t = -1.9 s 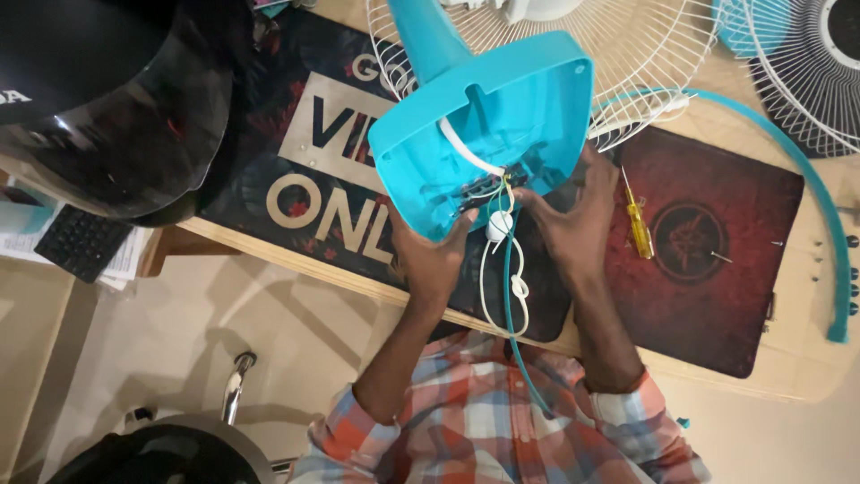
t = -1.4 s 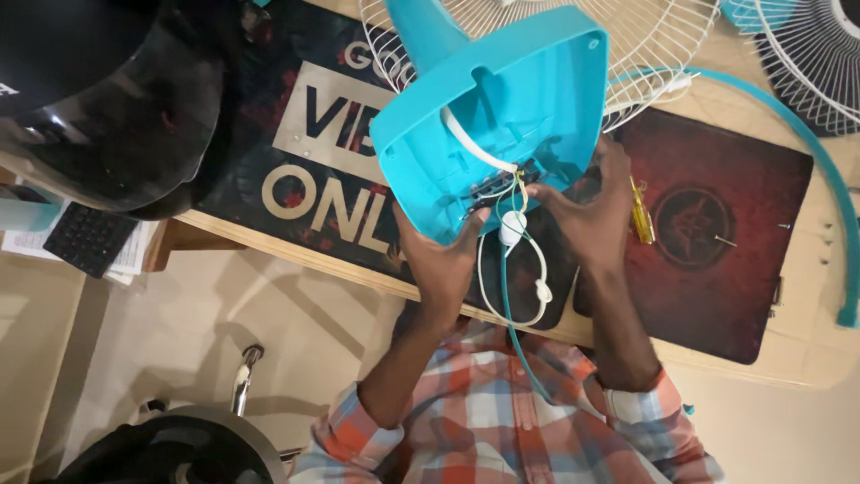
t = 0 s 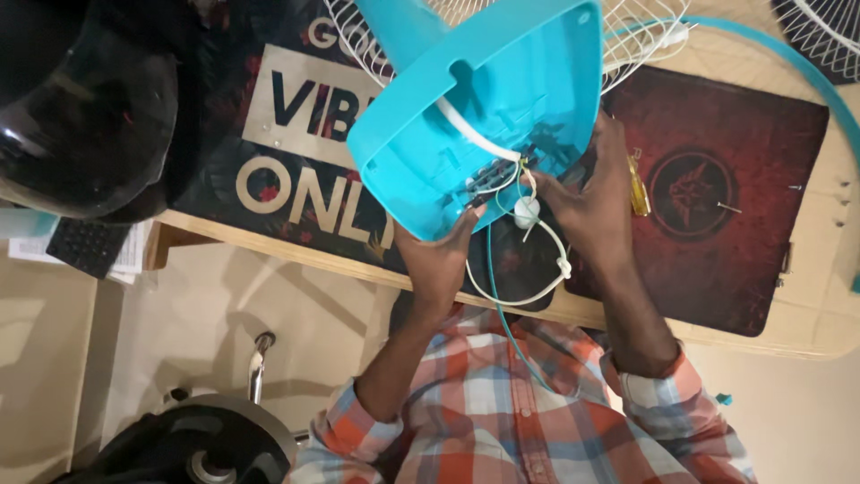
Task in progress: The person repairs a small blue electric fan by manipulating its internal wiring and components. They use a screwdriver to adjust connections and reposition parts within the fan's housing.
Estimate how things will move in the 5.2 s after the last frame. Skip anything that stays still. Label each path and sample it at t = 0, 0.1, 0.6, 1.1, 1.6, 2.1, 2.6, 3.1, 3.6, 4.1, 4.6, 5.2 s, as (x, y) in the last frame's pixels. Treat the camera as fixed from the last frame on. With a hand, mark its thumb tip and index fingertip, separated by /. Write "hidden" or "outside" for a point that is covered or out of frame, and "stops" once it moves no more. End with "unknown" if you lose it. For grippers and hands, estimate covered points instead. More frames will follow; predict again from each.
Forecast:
blue plastic fan base with wiring: (477, 108) (481, 106) (467, 115) (478, 113) (488, 126) (480, 123) (480, 124) (517, 115) (531, 100) (508, 106) (469, 121) (463, 139)
left hand: (478, 209)/(431, 179) (476, 209)/(424, 176) (484, 211)/(440, 187) (486, 203)/(423, 175) (499, 207)/(450, 184) (499, 210)/(434, 181) (498, 209)/(451, 185) (505, 204)/(460, 173) (497, 200)/(450, 170) (492, 203)/(439, 174) (492, 209)/(452, 193) (493, 219)/(439, 192)
right hand: (520, 175)/(570, 108) (521, 177)/(570, 111) (519, 183)/(573, 112) (520, 177)/(565, 116) (539, 182)/(580, 120) (538, 182)/(585, 119) (535, 182)/(582, 120) (469, 288)/(461, 255) (316, 150)/(310, 146) (531, 297)/(524, 281) (569, 205)/(579, 193) (553, 195)/(558, 183)

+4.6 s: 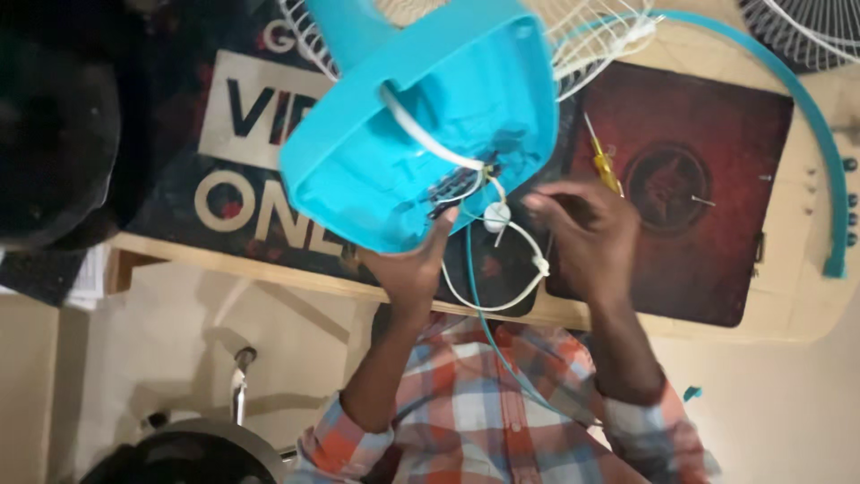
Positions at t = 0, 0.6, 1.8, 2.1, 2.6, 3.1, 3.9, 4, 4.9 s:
blue plastic fan base with wiring: (419, 121) (415, 140) (426, 138) (426, 136) (423, 138) (414, 142) (418, 144) stops
yellow-handled screwdriver: (603, 164) (603, 164) (603, 164) (603, 164) (603, 164) (603, 164) (644, 213) (594, 243) (550, 232)
left hand: (453, 212)/(410, 198) (454, 221)/(396, 198) (453, 225)/(410, 204) (453, 223)/(419, 210) (453, 224)/(414, 206) (457, 223)/(418, 203) (453, 224)/(414, 204) (454, 225)/(418, 208) (454, 226)/(423, 216)
right hand: (533, 200)/(542, 186) (515, 191)/(519, 179) (505, 182)/(514, 178) (509, 177)/(512, 184) (504, 188)/(515, 179) (515, 183)/(522, 178) (650, 252)/(654, 230) (620, 273)/(614, 247) (574, 257)/(569, 234)

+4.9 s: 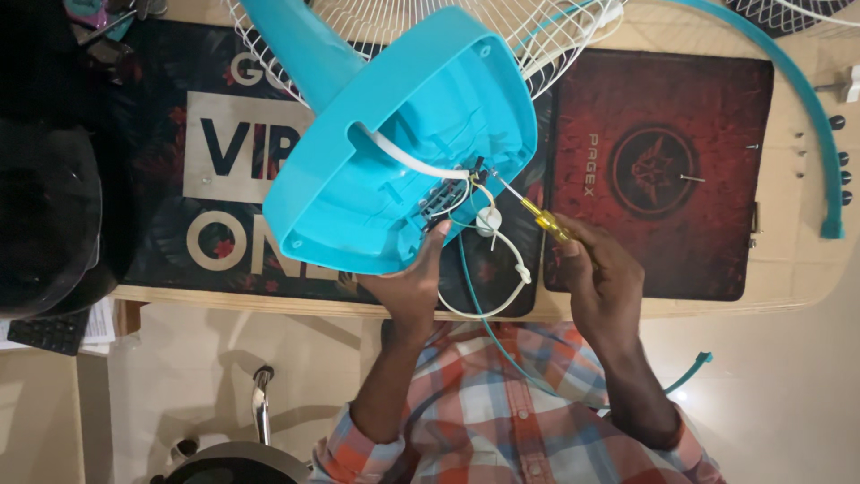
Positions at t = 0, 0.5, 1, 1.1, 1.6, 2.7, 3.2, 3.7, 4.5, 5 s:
blue plastic fan base with wiring: (400, 142) (397, 138) (400, 136) (401, 135) (402, 135) (417, 124) (420, 133) (416, 139) (422, 137) (425, 133)
yellow-handled screwdriver: (543, 218) (541, 220) (543, 219) (543, 219) (534, 206) (543, 197) (532, 198) (541, 204) (538, 194) (548, 195)
left hand: (445, 224)/(412, 217) (443, 222)/(410, 215) (444, 222)/(409, 215) (430, 225)/(401, 213) (392, 217)/(382, 205) (395, 213)/(388, 206) (400, 218)/(386, 207) (401, 217)/(392, 206) (408, 218)/(397, 207) (417, 224)/(396, 208)
right hand: (570, 241)/(563, 217) (557, 247)/(556, 215) (548, 245)/(556, 213) (544, 241)/(556, 212) (547, 223)/(547, 244) (549, 205)/(553, 212) (536, 214)/(546, 212) (528, 217)/(538, 199) (537, 217)/(532, 189) (543, 211)/(544, 193)

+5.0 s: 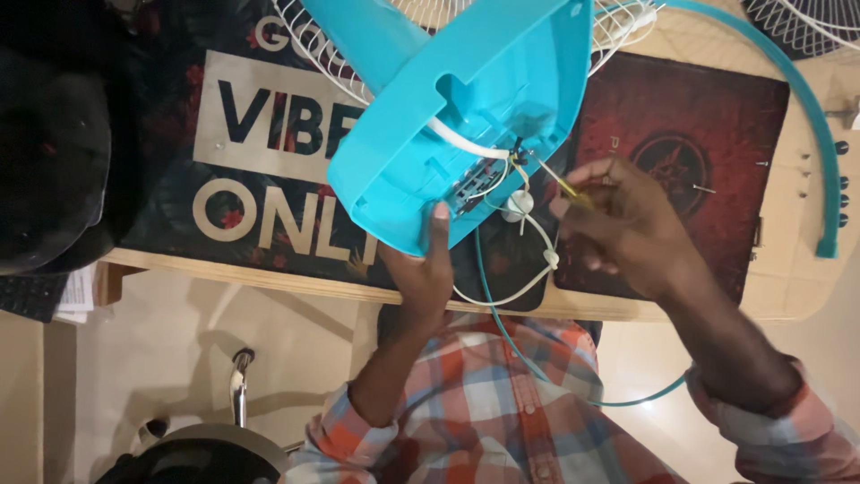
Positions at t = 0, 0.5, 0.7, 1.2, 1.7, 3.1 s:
blue plastic fan base with wiring: (460, 118) (448, 127) (446, 122) (439, 128) (445, 134) (454, 127)
yellow-handled screwdriver: (572, 194) (580, 196) (580, 196) (573, 198) (570, 199) (598, 187)
left hand: (442, 211)/(420, 193) (441, 230)/(431, 205) (438, 232)/(430, 208) (433, 234)/(429, 210) (431, 249)/(428, 223) (400, 212)/(423, 185)
right hand: (570, 209)/(571, 191) (579, 206)/(571, 189) (575, 206)/(571, 187) (571, 209)/(568, 188) (565, 210)/(570, 186) (584, 202)/(589, 176)

